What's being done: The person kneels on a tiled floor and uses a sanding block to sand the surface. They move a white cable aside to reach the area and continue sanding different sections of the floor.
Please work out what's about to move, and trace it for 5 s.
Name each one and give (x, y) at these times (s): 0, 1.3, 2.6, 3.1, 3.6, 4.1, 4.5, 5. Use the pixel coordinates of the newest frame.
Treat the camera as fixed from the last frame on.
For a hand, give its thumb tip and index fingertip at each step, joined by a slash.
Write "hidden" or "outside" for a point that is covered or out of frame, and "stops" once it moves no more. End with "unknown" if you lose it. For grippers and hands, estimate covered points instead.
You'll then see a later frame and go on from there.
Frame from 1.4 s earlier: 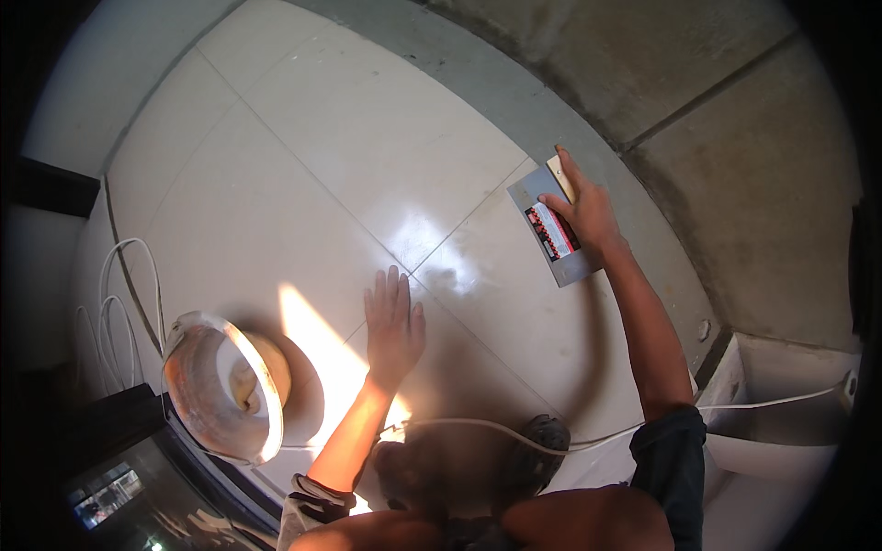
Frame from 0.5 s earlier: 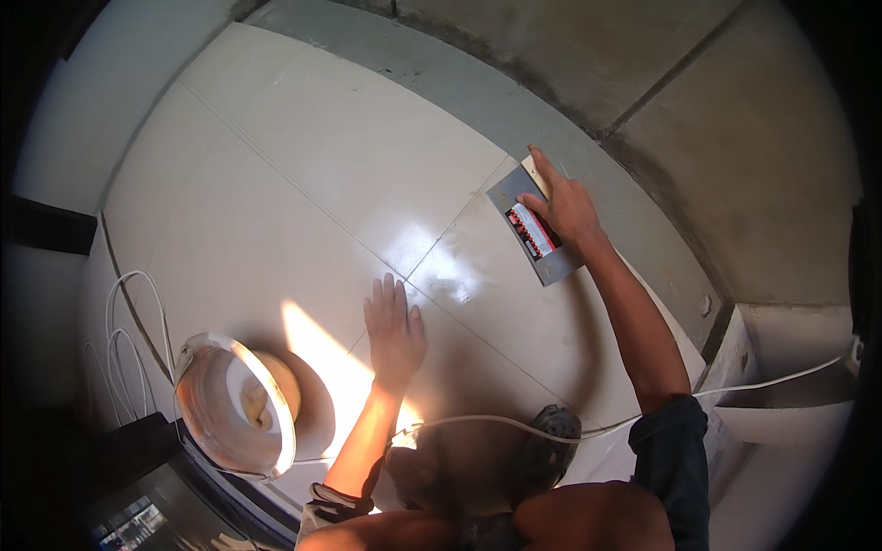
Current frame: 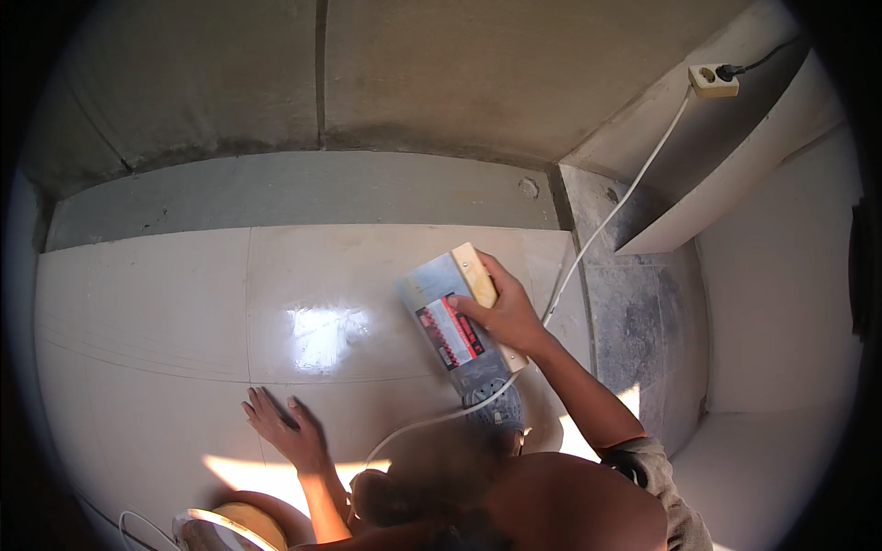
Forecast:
metal scraper with wooden handle and red label: (460, 322) (509, 354) (522, 313) (531, 306) (497, 302) (509, 289) (479, 296) (482, 278)
long white power cable: (411, 427) (337, 352) (329, 306) stops
left hand: (289, 402)/(256, 392) (349, 359)/(347, 348) (328, 336)/(339, 301) (332, 339)/(341, 304) (332, 338)/(341, 302) (330, 338)/(340, 300) (333, 336)/(341, 302) (334, 331)/(341, 298)
right hand: (452, 303)/(467, 252) (499, 371)/(480, 348) (517, 307)/(529, 276) (524, 304)/(536, 271) (494, 301)/(506, 269) (500, 284)/(514, 253) (474, 295)/(488, 262) (473, 285)/(475, 249)

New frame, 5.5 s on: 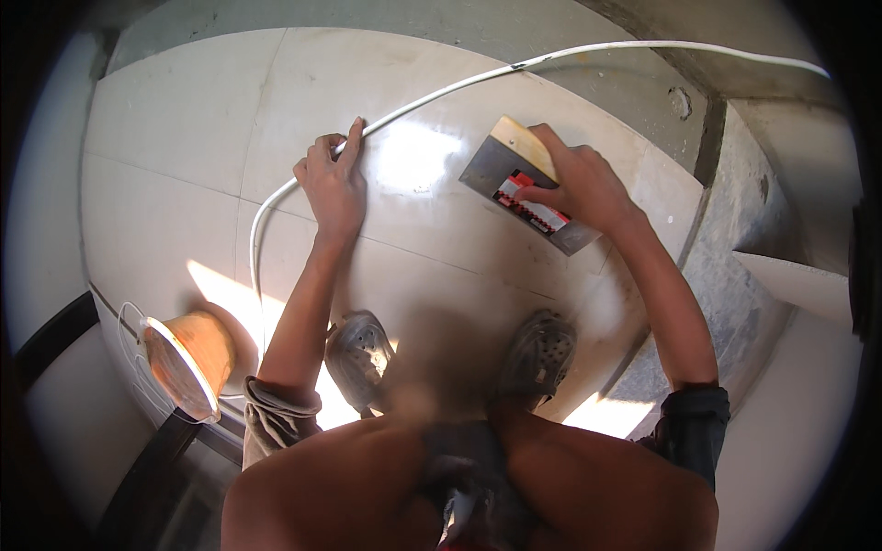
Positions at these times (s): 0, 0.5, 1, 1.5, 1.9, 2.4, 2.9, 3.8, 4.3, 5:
metal scraper with wooden handle and red label: (528, 185) (486, 232) (524, 191) (551, 196) (589, 166) (562, 190) (554, 202) (558, 217) (622, 225) (610, 236)
right hand: (525, 194)/(538, 141) (475, 246)/(483, 185) (508, 207)/(520, 153) (548, 207)/(554, 152) (580, 176)/(594, 132) (559, 201)/(565, 149) (549, 216)/(554, 162) (555, 223)/(578, 181) (609, 206)/(642, 194) (607, 215)/(643, 214)

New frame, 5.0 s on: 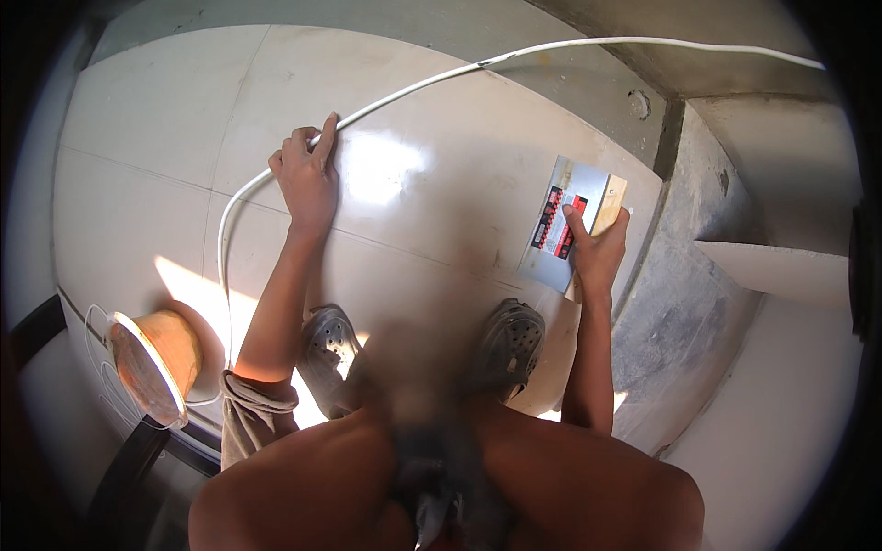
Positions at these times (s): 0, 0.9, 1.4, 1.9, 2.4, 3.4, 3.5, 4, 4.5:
metal scraper with wooden handle and red label: (572, 227) (494, 294) (473, 241) (426, 271) (480, 288) (467, 299) (467, 287) (468, 292) (467, 298)
long white power cable: (346, 121) (357, 128) (294, 174) (254, 182) (254, 183) (317, 215) stops
left hand: (319, 153)/(337, 115) (336, 160)/(350, 122) (258, 221)/(281, 171) (236, 202)/(236, 178) (230, 221)/(224, 181) (433, 308)/(471, 284) (438, 301)/(471, 279) (439, 304)/(473, 278) (432, 309)/(476, 282)
right hand: (568, 206)/(603, 206) (493, 312)/(470, 281) (464, 259)/(455, 222) (418, 279)/(398, 246) (468, 303)/(460, 266) (504, 313)/(509, 280) stops

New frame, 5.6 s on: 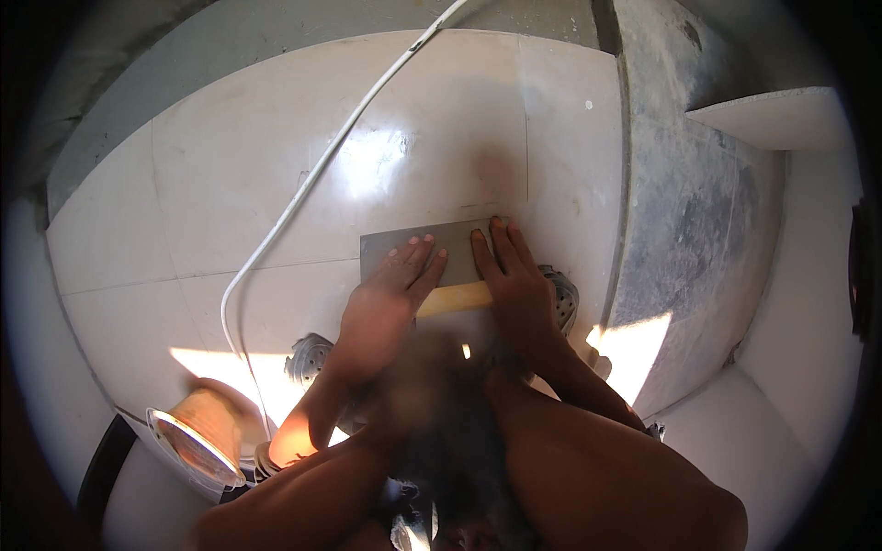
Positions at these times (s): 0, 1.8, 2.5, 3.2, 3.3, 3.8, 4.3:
metal scraper with wooden handle and red label: (438, 270) (451, 255) (440, 145) (433, 99) (431, 91) (436, 75) (436, 286)
left hand: (394, 299)/(441, 247) (410, 273)/(456, 227) (409, 180)/(443, 128) (405, 143)/(437, 87) (405, 133)/(437, 79) (403, 119)/(441, 66) (414, 306)/(443, 266)
right hand: (498, 271)/(478, 229) (506, 252)/(493, 212) (506, 153)/(487, 113) (493, 123)/(476, 91) (492, 101)/(476, 70) (496, 88)/(480, 56) (495, 292)/(479, 246)

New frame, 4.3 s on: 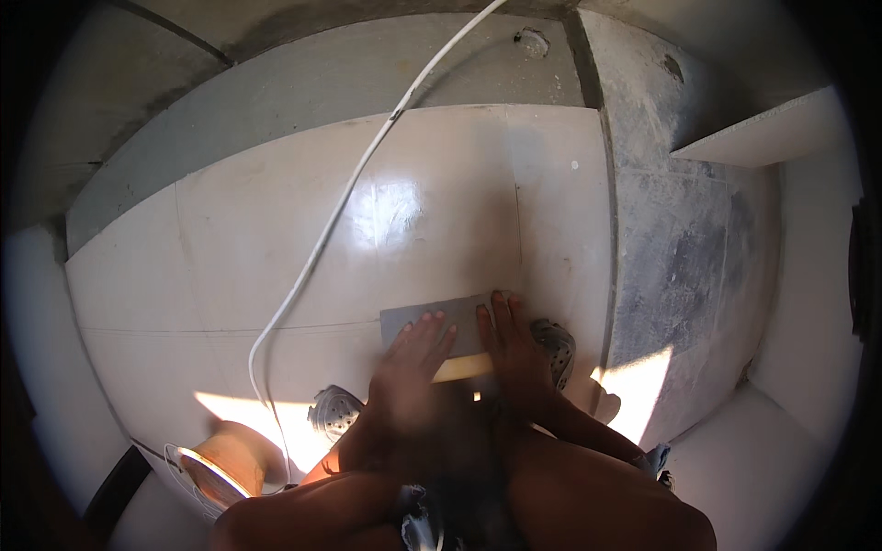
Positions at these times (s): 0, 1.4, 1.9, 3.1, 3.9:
metal scraper with wooden handle and red label: (446, 342) (452, 308) (458, 302) (415, 215) (427, 272)
long white power cable: (267, 331) (267, 331) (267, 331) (267, 331) (280, 302)
left hand: (427, 360)/(452, 325) (420, 332)/(461, 290) (426, 326)/(461, 288) (402, 247)/(427, 215) (272, 327)/(264, 303)
right hand: (501, 345)/(485, 305) (507, 307)/(491, 268) (510, 303)/(494, 267) (494, 227)/(469, 190) (442, 283)/(445, 232)

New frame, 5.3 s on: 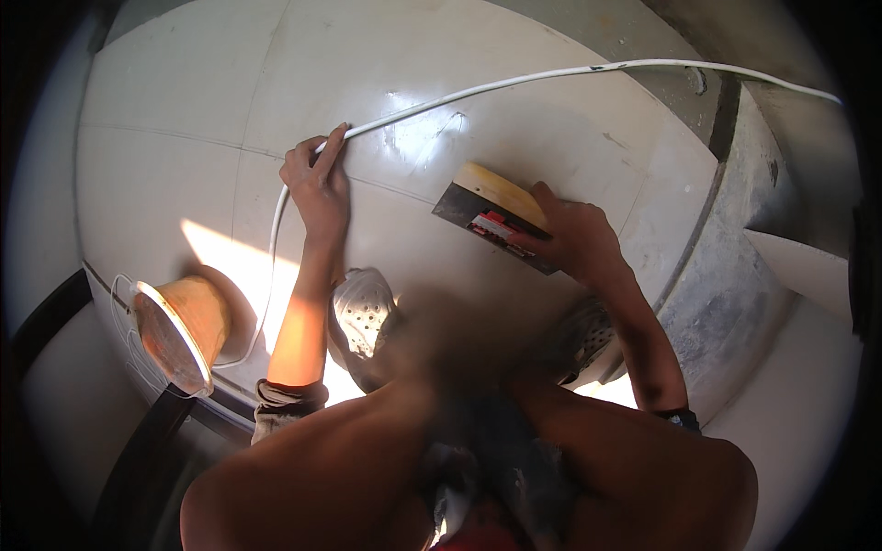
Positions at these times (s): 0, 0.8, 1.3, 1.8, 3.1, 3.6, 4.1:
metal scraper with wooden handle and red label: (502, 218) (480, 209) (391, 216) (405, 210) (424, 296) (453, 292) (470, 281)
long white power cable: (356, 131) (318, 158) (261, 229) (261, 229) (261, 229) (261, 229) (280, 214)
left hand: (332, 158)/(345, 129) (316, 165)/(313, 139) (296, 314)/(265, 288) (391, 377)/(396, 363) (347, 289)/(356, 288) outside (305, 200)/(284, 177)
right hand: (518, 234)/(534, 187) (484, 233)/(503, 194) (416, 225)/(421, 189) (417, 225)/(422, 187) (435, 310)/(443, 270) (454, 321)/(470, 273) (487, 314)/(494, 275)

